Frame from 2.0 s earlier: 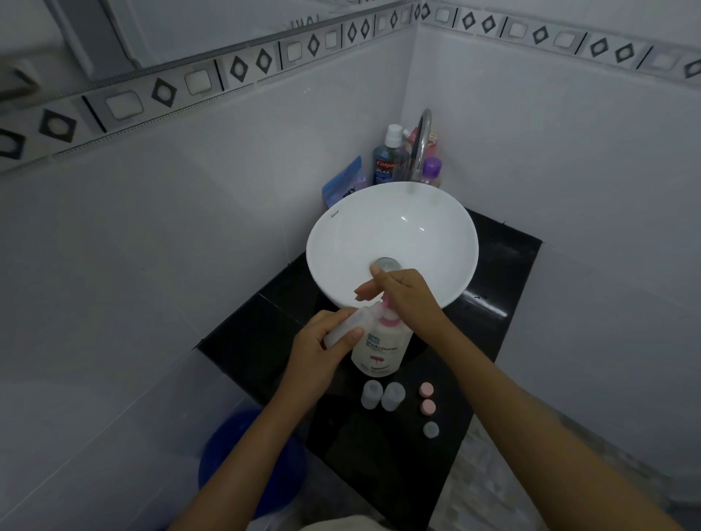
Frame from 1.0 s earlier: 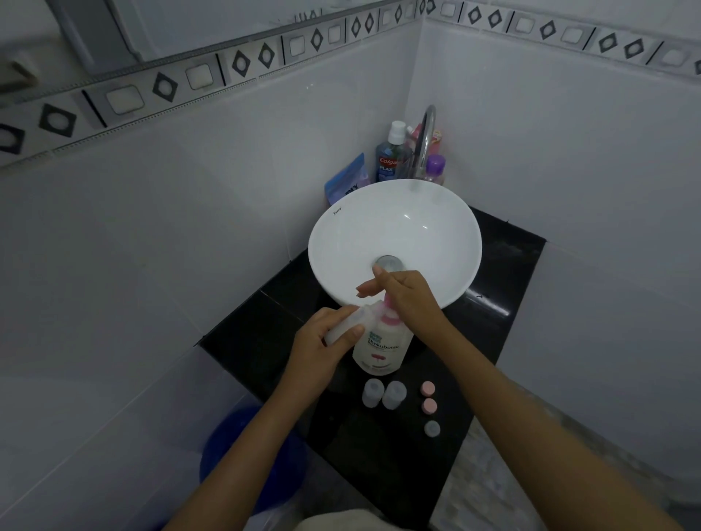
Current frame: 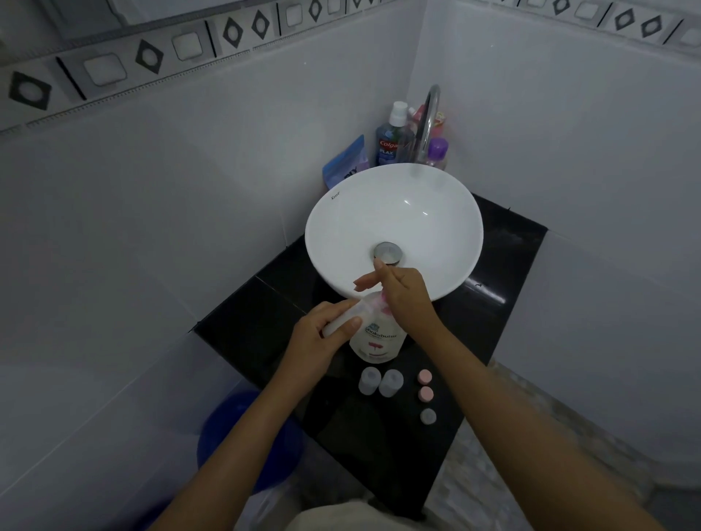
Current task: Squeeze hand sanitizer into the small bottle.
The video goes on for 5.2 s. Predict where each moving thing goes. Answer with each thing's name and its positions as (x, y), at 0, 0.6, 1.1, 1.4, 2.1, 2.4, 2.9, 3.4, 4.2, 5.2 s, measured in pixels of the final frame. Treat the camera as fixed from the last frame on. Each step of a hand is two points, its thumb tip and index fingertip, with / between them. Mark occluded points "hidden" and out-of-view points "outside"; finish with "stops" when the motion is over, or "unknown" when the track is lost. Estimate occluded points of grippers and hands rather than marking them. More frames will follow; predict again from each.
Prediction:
small translucent bottle: (349, 317) (355, 320) (355, 323) (348, 327) (339, 381) (340, 380) stops
small translucent bottle: (369, 381) (369, 381) (369, 381) (369, 381) (369, 381) (369, 381) (369, 384) (367, 368) (350, 316) (352, 315)
left hand: (358, 318)/(364, 301) (363, 321)/(368, 293) (363, 324)/(366, 300) (353, 330)/(352, 305) (344, 387)/(342, 368) (342, 387)/(343, 364) (367, 387)/(358, 349) (374, 372)/(366, 351) (368, 315)/(362, 290) (367, 317)/(365, 299)

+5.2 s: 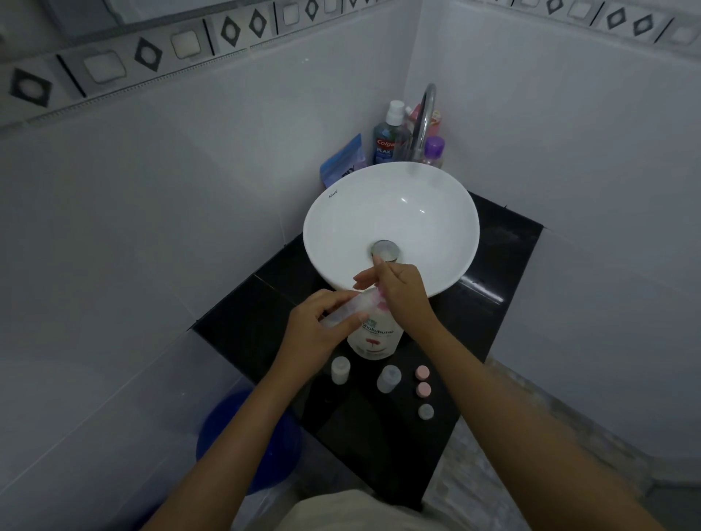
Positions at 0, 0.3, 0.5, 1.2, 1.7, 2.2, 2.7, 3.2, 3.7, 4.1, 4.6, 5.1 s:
small translucent bottle: (349, 309) (348, 305) (351, 308) (349, 305) (350, 304) (348, 304) (349, 305) (349, 304) (349, 304) (350, 305) (352, 309) (357, 353)
left hand: (365, 312)/(363, 293) (364, 307)/(363, 286) (366, 310)/(364, 292) (366, 306)/(363, 284) (365, 306)/(363, 285) (364, 307)/(363, 287) (366, 307)/(363, 286) (365, 309)/(363, 289) (363, 310)/(361, 279) (364, 310)/(364, 282) (362, 312)/(359, 287) (365, 363)/(361, 334)

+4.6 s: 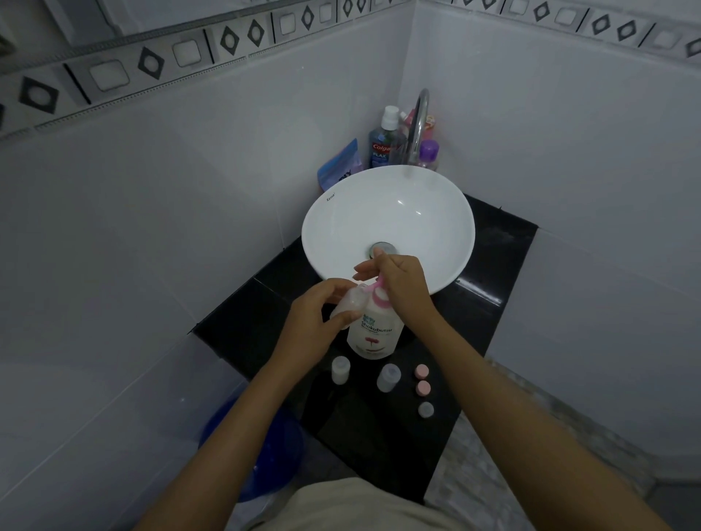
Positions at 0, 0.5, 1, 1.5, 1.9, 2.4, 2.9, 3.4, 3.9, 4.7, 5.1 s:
small translucent bottle: (350, 305) (356, 349) (365, 376) stops
small translucent bottle: (388, 378) (388, 378) (388, 378) (388, 378) (395, 376) (399, 369) (345, 307) (349, 304) stops
left hand: (361, 310)/(357, 286) (364, 361)/(360, 332) (372, 383)/(369, 366) (369, 384)/(371, 354) (399, 379)/(392, 351) (405, 375)/(400, 351) (357, 313)/(352, 290) (362, 311)/(357, 288) (363, 309)/(359, 285) (361, 301)/(362, 282) (362, 302)/(361, 280)

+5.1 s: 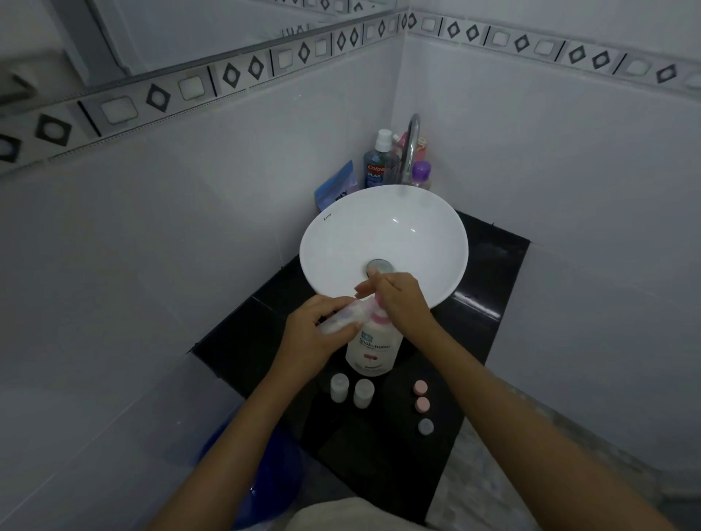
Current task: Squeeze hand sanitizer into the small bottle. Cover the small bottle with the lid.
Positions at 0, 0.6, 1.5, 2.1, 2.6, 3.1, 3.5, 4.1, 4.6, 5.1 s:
small translucent bottle: (345, 317) (344, 315) (348, 321) (348, 320) (348, 321) (348, 326) (338, 325) (332, 349) (342, 382) (343, 386)
small pink cap: (419, 388) (419, 388) (419, 388) (419, 388) (419, 388) (419, 388) (419, 388) (419, 388) (420, 389) (409, 370)
left hand: (359, 319)/(358, 297) (358, 318)/(357, 295) (359, 325)/(359, 302) (359, 324)/(359, 301) (359, 328)/(356, 300) (357, 338)/(354, 312) (348, 333)/(347, 304) (338, 352)/(336, 323) (345, 383)/(349, 361) (348, 391)/(348, 372)
right hand: (373, 267)/(356, 288) (376, 265)/(358, 284) (379, 274)/(356, 294) (380, 269)/(358, 289) (379, 264)/(358, 286) (379, 261)/(359, 280) (377, 260)/(358, 278) (399, 268)/(389, 274) (410, 380)/(428, 380) (410, 374)/(408, 357)

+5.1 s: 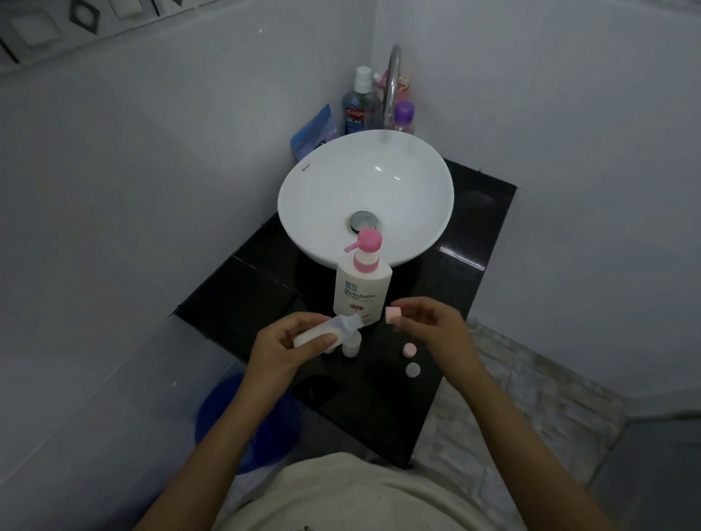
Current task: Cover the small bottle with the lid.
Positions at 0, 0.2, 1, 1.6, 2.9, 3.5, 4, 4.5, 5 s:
small translucent bottle: (352, 346) (352, 346) (352, 346) hidden (351, 343) (350, 338) (330, 340) (352, 343) (350, 345)
small translucent bottle: (326, 333) (341, 342) (348, 350) (347, 358) (375, 348) stops
small pink cap: (393, 315) (384, 327) (387, 338) (384, 349) (379, 337) (378, 337) (378, 337) hidden hidden
small pink cap: (410, 349) (410, 349) (410, 349) hidden hidden (409, 350) (407, 328) (390, 331) (389, 339)
left hand: (332, 339)/(332, 321) (345, 345)/(346, 324) (353, 347)/(354, 328) (355, 354)/(355, 335) (356, 357)/(351, 317) (353, 347)/(347, 326) (333, 343)/(329, 321) (359, 347)/(366, 327) (363, 351)/(366, 330)
right hand: (395, 319)/(393, 304) (388, 336)/(382, 315) (389, 329)/(386, 332) (382, 345)/(383, 348) (380, 342)/(373, 321) (408, 344)/(419, 332) (405, 325)/(407, 321) (397, 340)/(387, 316) (387, 323)/(391, 341)

